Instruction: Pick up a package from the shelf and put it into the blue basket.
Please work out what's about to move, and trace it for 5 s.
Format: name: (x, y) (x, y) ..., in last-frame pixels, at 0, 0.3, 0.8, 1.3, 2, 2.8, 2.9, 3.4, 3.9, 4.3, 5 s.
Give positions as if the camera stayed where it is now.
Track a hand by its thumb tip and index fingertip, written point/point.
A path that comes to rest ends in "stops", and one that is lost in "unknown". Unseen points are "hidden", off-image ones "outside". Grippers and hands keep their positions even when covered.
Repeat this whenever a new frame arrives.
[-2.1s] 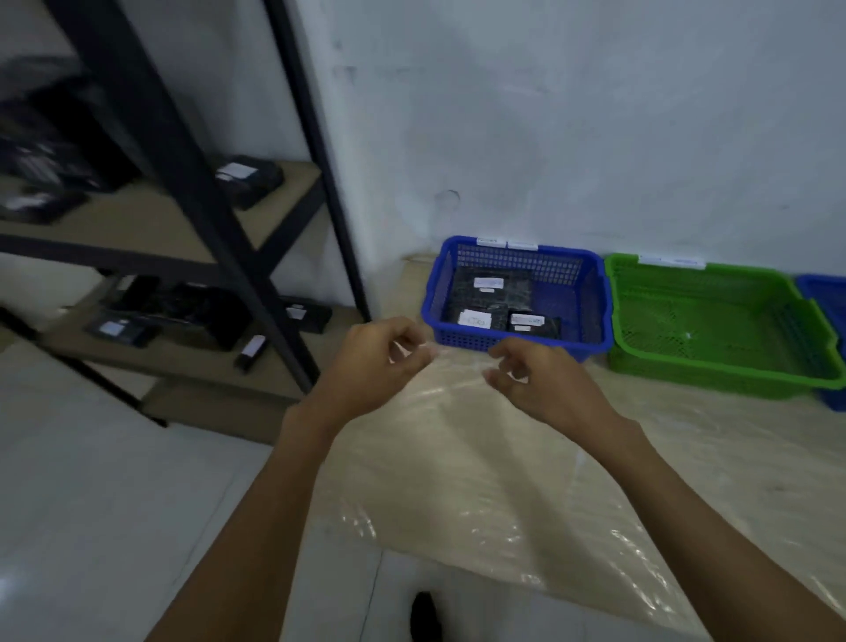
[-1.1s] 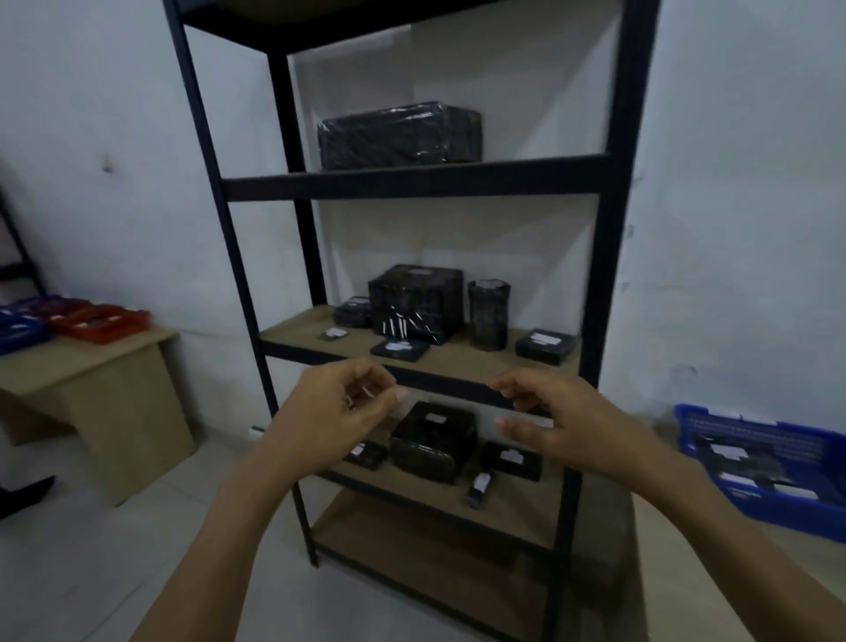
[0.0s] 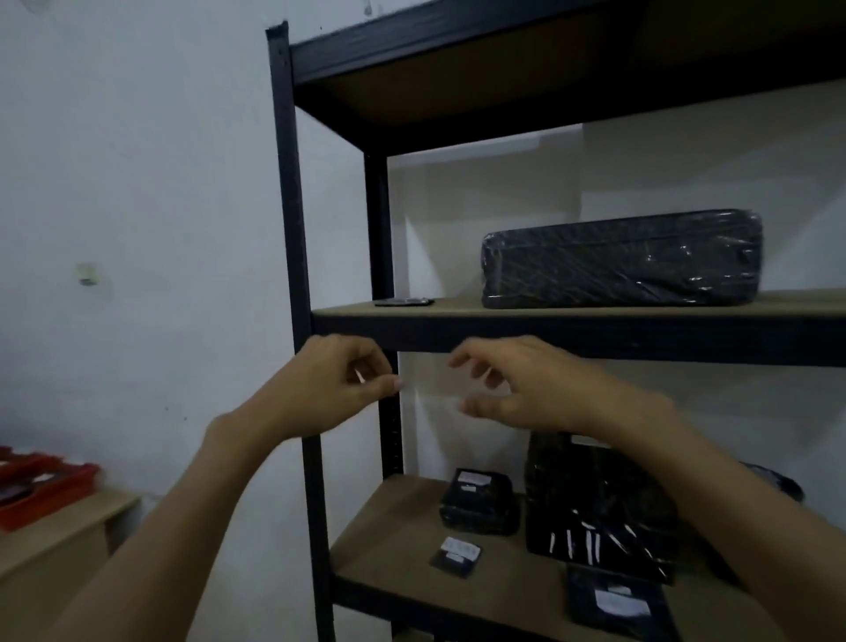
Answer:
thin flat black RETURN packet: (403, 302) (403, 302) (412, 301) (414, 273) (407, 264) (419, 447) (434, 518) outside hidden hidden outside
left hand: (406, 380)/(398, 380) (403, 304)/(400, 307) (411, 287)/(385, 293) (408, 288)/(393, 283) (391, 275)/(386, 273) (436, 513)/(440, 482) (435, 593)/(441, 544) unknown
right hand: (454, 405)/(438, 360) (433, 329)/(428, 296) (434, 320)/(456, 318) (436, 322)/(457, 319) (438, 324)/(461, 320) (485, 480)/(476, 481) (504, 566)/(495, 569) unknown

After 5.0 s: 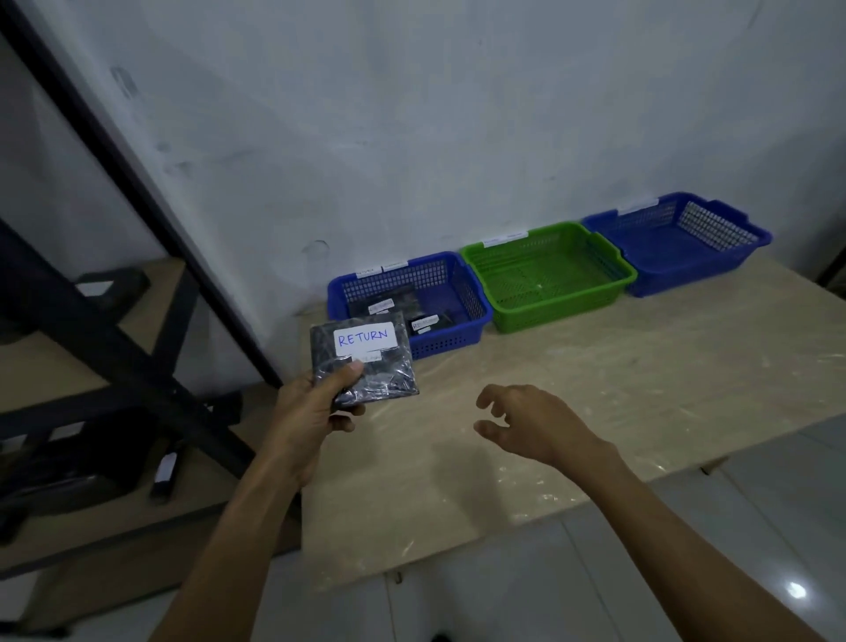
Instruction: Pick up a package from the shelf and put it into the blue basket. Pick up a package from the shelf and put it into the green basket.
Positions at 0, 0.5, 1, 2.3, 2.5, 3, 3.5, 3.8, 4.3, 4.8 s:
thin flat black RETURN packet: (364, 359) (409, 304) (433, 291) (441, 300) stops
left hand: (359, 366)/(363, 364) (407, 297)/(403, 304) (432, 284)/(427, 289) (453, 297)/(436, 297) (449, 299)/(438, 289) (428, 291)/(425, 288) (372, 374)/(366, 365) (214, 458)/(213, 435) outside outside
right hand: (473, 420)/(477, 398) (475, 343)/(473, 330) (472, 354)/(465, 333) (470, 357)/(462, 333) (470, 357)/(463, 333) (465, 341)/(454, 315) (443, 385)/(440, 362) (337, 453)/(337, 411) outside outside

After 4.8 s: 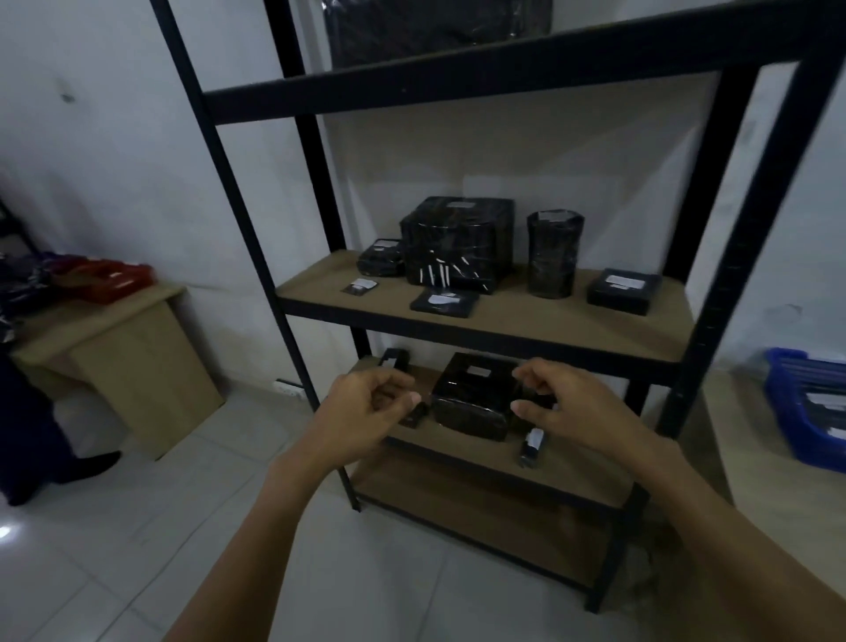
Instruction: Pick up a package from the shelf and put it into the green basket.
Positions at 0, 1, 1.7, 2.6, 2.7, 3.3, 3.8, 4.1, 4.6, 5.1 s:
thick black crinkle-wrapped RETURN package: (383, 257) (383, 257) (380, 253) (370, 252) (371, 251) (356, 264) (365, 348) (409, 405) (691, 587) outside
left hand: (418, 394)/(418, 383) (337, 301)/(337, 277) (342, 311)/(341, 285) (341, 310)/(340, 287) (341, 309)/(340, 286) (329, 322)/(333, 297) (324, 390)/(328, 384) (366, 445)/(375, 435) (575, 557)/(587, 545) outside
right hand: (510, 403)/(508, 371) (363, 290)/(373, 286) (387, 257)/(398, 277) (375, 271)/(392, 262) (376, 270)/(393, 263) (358, 281)/(377, 279) (366, 377)/(389, 369) (407, 450)/(429, 442) outside outside

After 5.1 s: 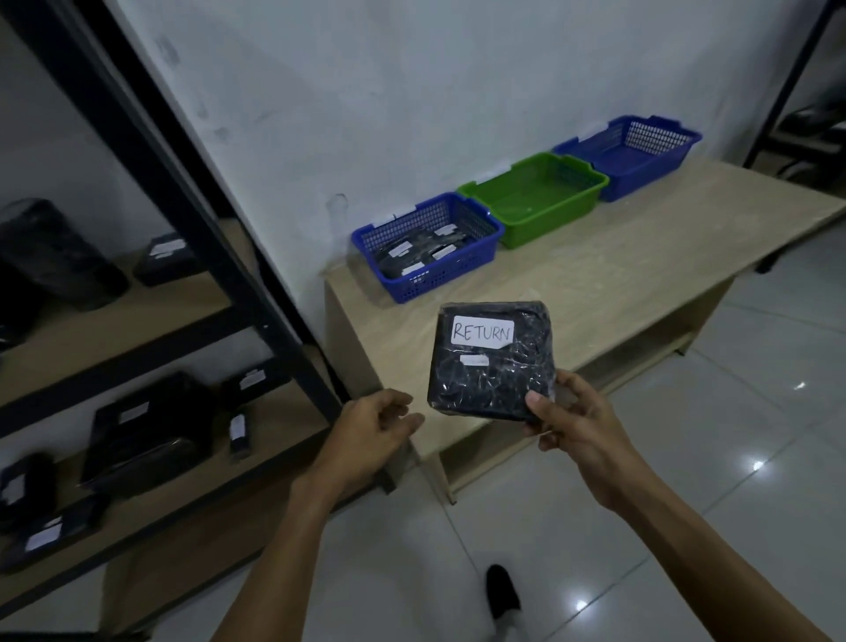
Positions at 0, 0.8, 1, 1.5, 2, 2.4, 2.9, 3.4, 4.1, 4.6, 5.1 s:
thick black crinkle-wrapped RETURN package: (492, 360) (583, 199) (589, 178) (545, 165) (503, 203) (495, 212) (496, 203) stops
left hand: (420, 417)/(414, 401) (538, 231)/(523, 232) (550, 212)/(533, 215) (511, 191)/(496, 191) (489, 210)/(466, 199) (488, 210)/(466, 197) (490, 208)/(465, 198) (498, 188)/(488, 189) (549, 243)/(530, 246) (460, 412)/(436, 406) (174, 535)/(165, 526)
right hand: (524, 397)/(530, 373) (612, 206)/(608, 202) (617, 181)/(611, 180) (565, 164)/(563, 162) (518, 202)/(517, 203) (512, 208)/(510, 207) (510, 201)/(507, 188) (530, 189)/(523, 184) (591, 231)/(581, 230) (529, 355)/(509, 348) (293, 454)/(278, 437)

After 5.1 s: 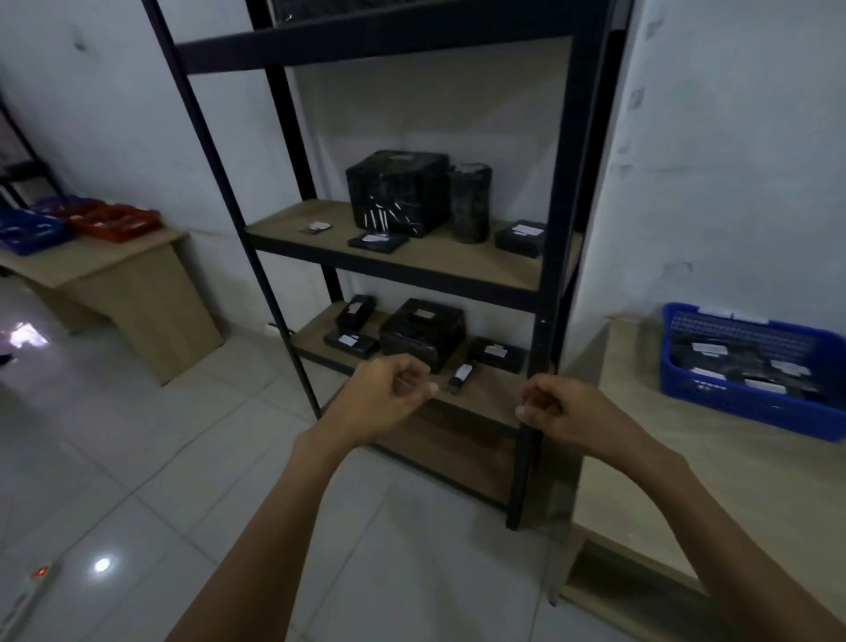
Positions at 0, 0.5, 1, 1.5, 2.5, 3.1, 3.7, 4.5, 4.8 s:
square black RETURN box: (524, 238) (524, 238) (524, 238) (526, 236) (509, 263) (504, 261) (488, 283) (625, 447) (833, 549)
left hand: (434, 385)/(431, 377) (382, 294)/(384, 288) (427, 257)/(428, 255) (460, 257)/(459, 249) (456, 277)/(458, 246) (457, 275)/(455, 248) (431, 308)/(432, 281) (527, 442)/(531, 425) (703, 517)/(695, 490)
right hand: (514, 407)/(512, 390) (434, 306)/(435, 299) (445, 269)/(447, 266) (512, 231)/(526, 224) (484, 261)/(520, 247) (481, 259)/(522, 243) (470, 279)/(507, 267) (619, 452)/(674, 446) outside

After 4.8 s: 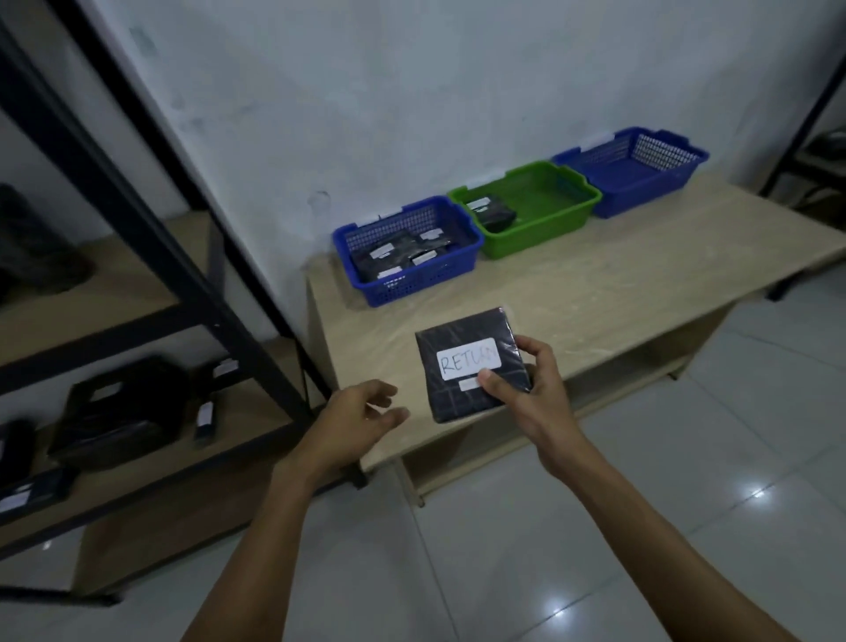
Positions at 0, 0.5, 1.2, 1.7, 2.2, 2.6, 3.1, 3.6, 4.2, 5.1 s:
square black RETURN box: (473, 364) (576, 247) (572, 182) (517, 202) (513, 212) (511, 221) (508, 231) (506, 235) (506, 231) (520, 203)
left hand: (406, 408)/(396, 388) (507, 285)/(497, 278) (521, 220)/(500, 213) (521, 230)/(469, 208) (523, 223)/(468, 209) (525, 222)/(469, 207) (523, 231)/(469, 208) (524, 230)/(469, 207) (525, 227)/(469, 209) (517, 220)/(494, 215)
right hand: (479, 374)/(507, 338) (579, 257)/(597, 238) (576, 183)/(580, 180) (522, 203)/(521, 208) (521, 218)/(520, 219) (519, 226)/(517, 228) (517, 234)/(517, 237) (513, 235)/(515, 241) (509, 230)/(513, 217) (532, 216)/(529, 209)

